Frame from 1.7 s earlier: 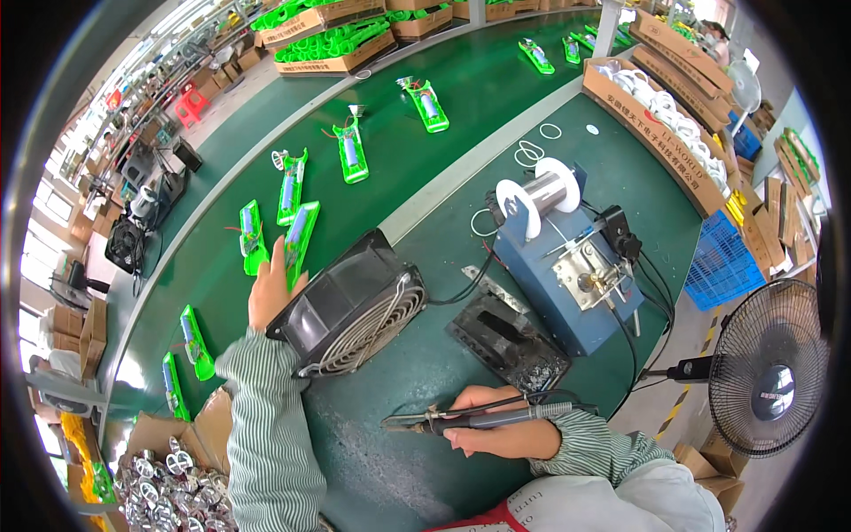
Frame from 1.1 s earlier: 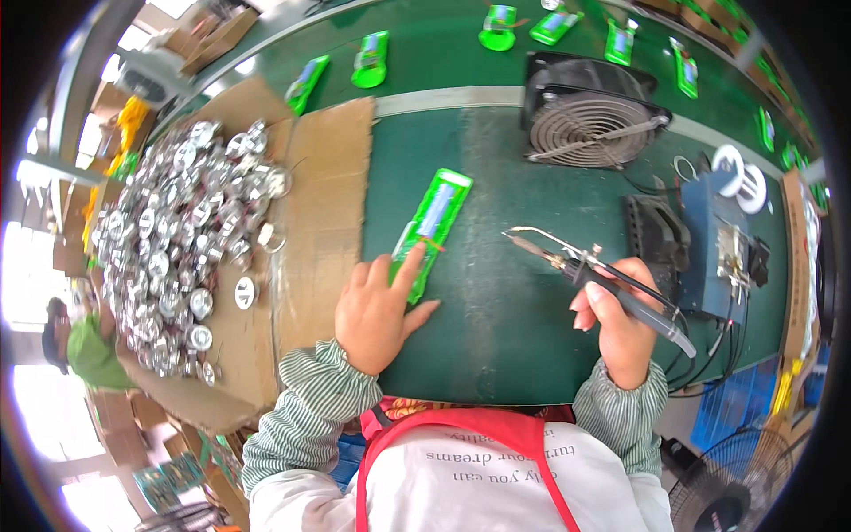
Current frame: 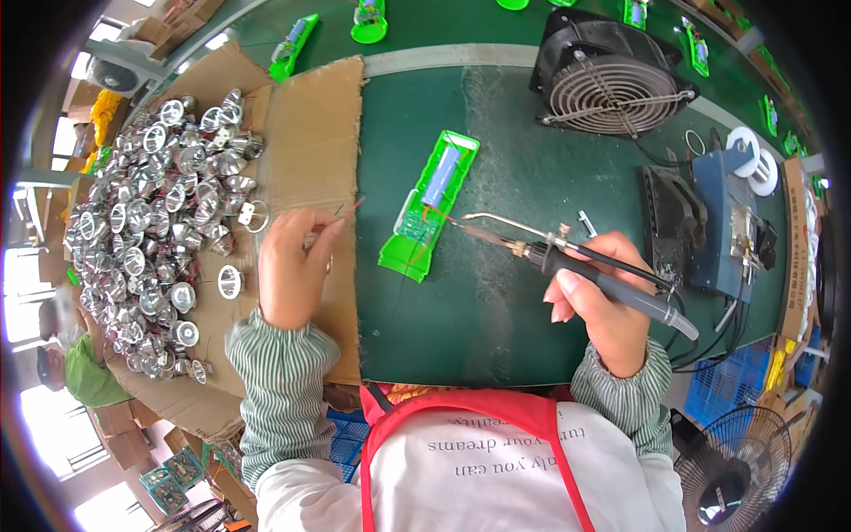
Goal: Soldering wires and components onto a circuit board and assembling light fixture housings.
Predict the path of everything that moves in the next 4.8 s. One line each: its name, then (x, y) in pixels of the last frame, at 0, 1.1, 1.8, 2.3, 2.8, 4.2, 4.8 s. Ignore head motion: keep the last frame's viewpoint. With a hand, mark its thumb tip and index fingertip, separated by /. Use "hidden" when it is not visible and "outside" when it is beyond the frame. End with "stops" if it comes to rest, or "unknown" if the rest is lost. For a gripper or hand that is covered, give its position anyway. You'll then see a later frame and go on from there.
grey soldering iron: (585, 275) (540, 266) (552, 265) (540, 260) (533, 260) (627, 258) (629, 251)
green lamp housing with battery: (429, 206) (429, 206) (429, 206) (429, 206) (429, 206) outside outside
green lamp housing with battery: (513, 4) (513, 4) (513, 4) (513, 4) (513, 4) (513, 4) outside
silver reflector cup with wires: (319, 250) (374, 263) (363, 270) (382, 247) hidden (497, 18) (515, 13)
left hand: (334, 226)/(326, 224) (400, 254)/(392, 255) (380, 256)/(378, 240) (395, 239)/(388, 237) (400, 240)/(391, 239) (501, 1)/outside (559, 32)/(563, 12)
right hand: (567, 277)/(573, 259) (505, 268)/(512, 257) (515, 268)/(520, 252) (505, 258)/(511, 250) (498, 259)/(502, 249) (598, 248)/(605, 241) (605, 242)/(609, 236)

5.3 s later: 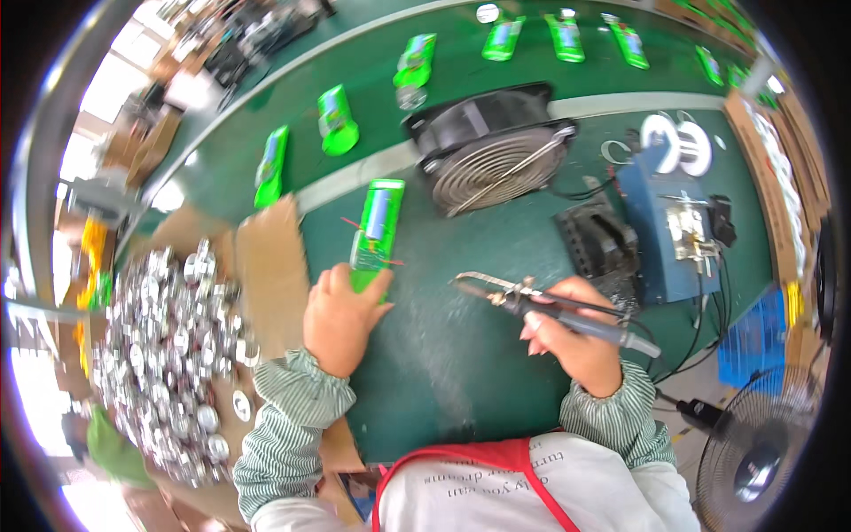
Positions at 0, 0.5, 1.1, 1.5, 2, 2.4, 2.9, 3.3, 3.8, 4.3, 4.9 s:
grey soldering iron: (558, 315) (546, 346) (519, 359) (507, 360) (474, 359) (471, 357) (480, 351) (489, 352) (469, 356) (463, 355) (508, 340)
green lamp housing with battery: (376, 235) (386, 320) stops
silver reflector cup with wires: (242, 406) hidden hidden hidden (341, 388) (338, 388) (338, 388) (332, 402) (335, 381) (332, 379) hidden
left hand: (385, 306)/(384, 272) (272, 399)/(253, 384) (274, 393)/(252, 369) (279, 382)/(275, 378) (367, 365)/(362, 364) (368, 366)/(362, 365) (368, 366)/(362, 367) (346, 377)/(344, 367) (363, 355)/(356, 355) (363, 359)/(355, 358) (381, 359)/(370, 353)
right hand: (536, 320)/(538, 307) (528, 346)/(533, 329) (499, 364)/(507, 349) (487, 367)/(495, 351) (446, 367)/(450, 357) (442, 364)/(443, 348) (452, 358)/(456, 345) (459, 359)/(464, 344) (439, 361)/(444, 351) (434, 362)/(439, 353) (482, 339)/(488, 329)

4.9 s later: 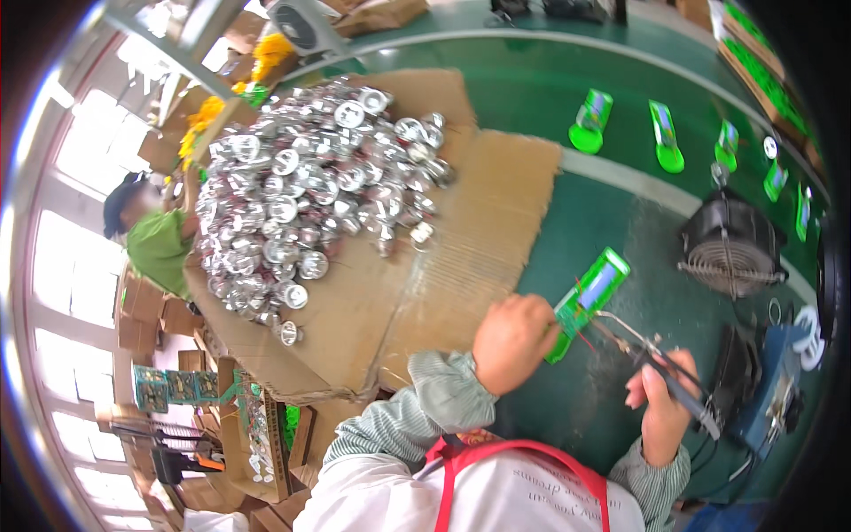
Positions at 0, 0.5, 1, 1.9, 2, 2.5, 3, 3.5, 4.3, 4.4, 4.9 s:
grey soldering iron: (665, 379) (680, 390) (684, 385) (694, 383) (695, 387) (676, 388) (670, 383) (631, 385) (617, 368) stops
green lamp housing with battery: (585, 303) (592, 247) (695, 143) (718, 160) stops
green lamp housing with battery: (666, 136) (666, 136) (666, 136) (641, 178) (619, 220) (560, 302) stops
silver reflector cup with wires: hidden hidden (672, 174) (710, 174) stops
silver reflector cup with wires: hidden hidden hidden hidden hidden hidden (485, 234) (502, 314) (504, 358) stops
left hand: (554, 332)/(549, 321) (556, 292)/(548, 264) (683, 150)/(665, 144) (619, 220)/(631, 185) (586, 263)/(606, 227) (446, 173)/(436, 156) (473, 198)/(471, 191) (475, 287)/(474, 285) (511, 322)/(508, 317) stops
right hand: (651, 366)/(656, 362) (662, 376)/(667, 369) (670, 373)/(674, 368) (685, 374)/(692, 367) (686, 377)/(692, 370) (663, 380)/(670, 373) (652, 375)/(659, 369) (610, 379)/(614, 372) (596, 361)/(600, 356) (593, 361)/(598, 356) (588, 358)/(593, 355)

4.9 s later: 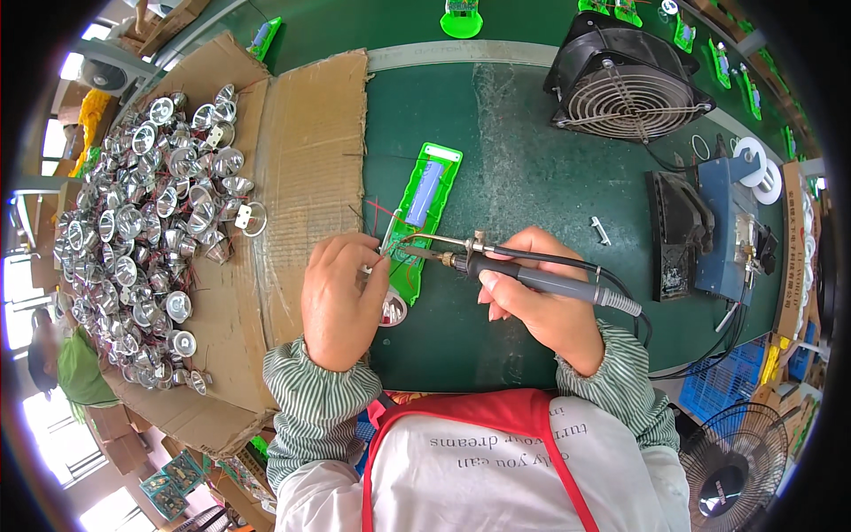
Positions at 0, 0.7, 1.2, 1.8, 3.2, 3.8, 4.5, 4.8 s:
grey soldering iron: (525, 274) (555, 280) (534, 280) (560, 279) (633, 261) (642, 258) (640, 287) (632, 300)
green lamp housing with battery: (422, 221) (422, 221) (422, 221) (422, 221) outside (616, 6) stops
green lamp housing with battery: (461, 16) (461, 16) (461, 16) (461, 16) hidden (498, 1) (456, 240) (456, 240)
silver reflector cup with wires: (391, 310) (388, 309) (392, 313) (393, 314) hidden (578, 24) hidden hidden
left hand: (380, 265)/(372, 263) (379, 269)/(374, 265) (388, 277)/(383, 273) (387, 277)/(384, 271) (564, 2)/outside (509, 33)/outside (413, 273)/(394, 230) (370, 226)/(339, 213)
right hand: (489, 278)/(496, 270) (523, 281)/(527, 270) (499, 285)/(502, 276) (527, 279)/(532, 267) (610, 256)/(614, 248) (620, 249)/(624, 243) (625, 283)/(630, 267) (612, 295)/(618, 283)

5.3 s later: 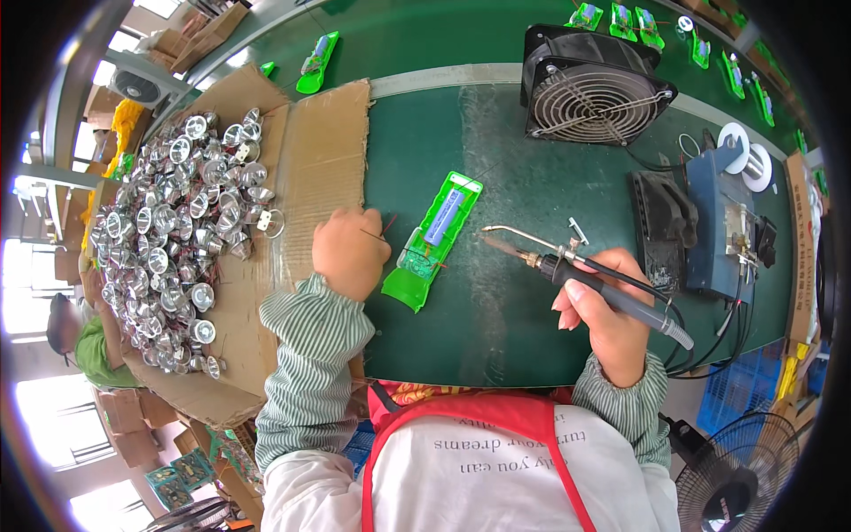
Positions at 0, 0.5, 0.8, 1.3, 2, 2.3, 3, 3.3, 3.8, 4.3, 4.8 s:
grey soldering iron: (594, 287) (567, 315) (539, 310) (531, 297) (534, 298) (525, 295) (521, 291) (538, 293) (566, 297) (600, 277) (605, 262)
green lamp housing with battery: (433, 241) (433, 241) (433, 241) (433, 241) (433, 241) (433, 241) (433, 241) (433, 241) (460, 215) (456, 54) (545, 19)
silver reflector cup with wires: (350, 273) (340, 285) (369, 293) (371, 293) (374, 293) (373, 284) (378, 288) hidden hidden hidden (518, 40)
left hand: (378, 242)/(371, 231) (367, 273)/(363, 271) (394, 284)/(389, 280) (397, 288)/(391, 285) (398, 289)/(391, 285) (394, 279)/(387, 277) (396, 282)/(389, 280) (394, 279)/(386, 276) (406, 293)/(382, 270) (416, 98)/(405, 79) (410, 43)/(399, 7)
right hand: (573, 285)/(580, 271) (548, 319)/(551, 303) (508, 313)/(512, 302) (500, 298)/(507, 290) (503, 299)/(508, 291) (495, 298)/(500, 283) (490, 293)/(496, 285) (501, 297)/(505, 285) (536, 301)/(532, 294) (563, 272)/(561, 265) (583, 259)/(590, 254)

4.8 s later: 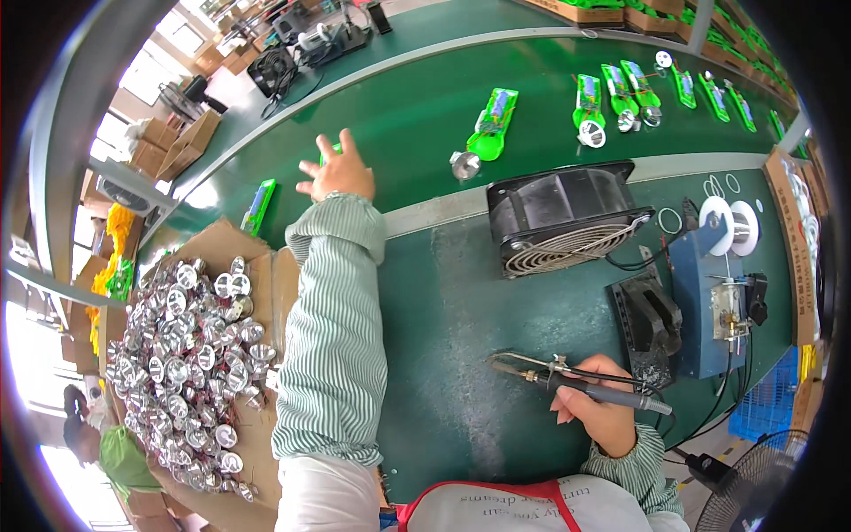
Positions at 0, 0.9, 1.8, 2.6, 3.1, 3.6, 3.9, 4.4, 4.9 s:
grey soldering iron: (585, 387) (596, 416) (544, 431) (503, 425) (501, 422) (512, 427) (498, 422) (495, 419) (529, 424)
silver reflector cup with wires: hidden hidden (362, 444) (375, 429) (374, 430) (370, 424) stops
left hand: (368, 172)/(350, 132) (332, 402)/(318, 382) (351, 412)/(349, 407) (393, 417)/(389, 416) stops
right hand: (563, 391)/(570, 382) (578, 413)/(584, 398) (520, 436)/(525, 422) (476, 432)/(481, 422) (474, 428)/(479, 418) (482, 433)/(489, 421) (471, 429)/(477, 419) (466, 426)/(473, 418) (499, 429)/(505, 416)

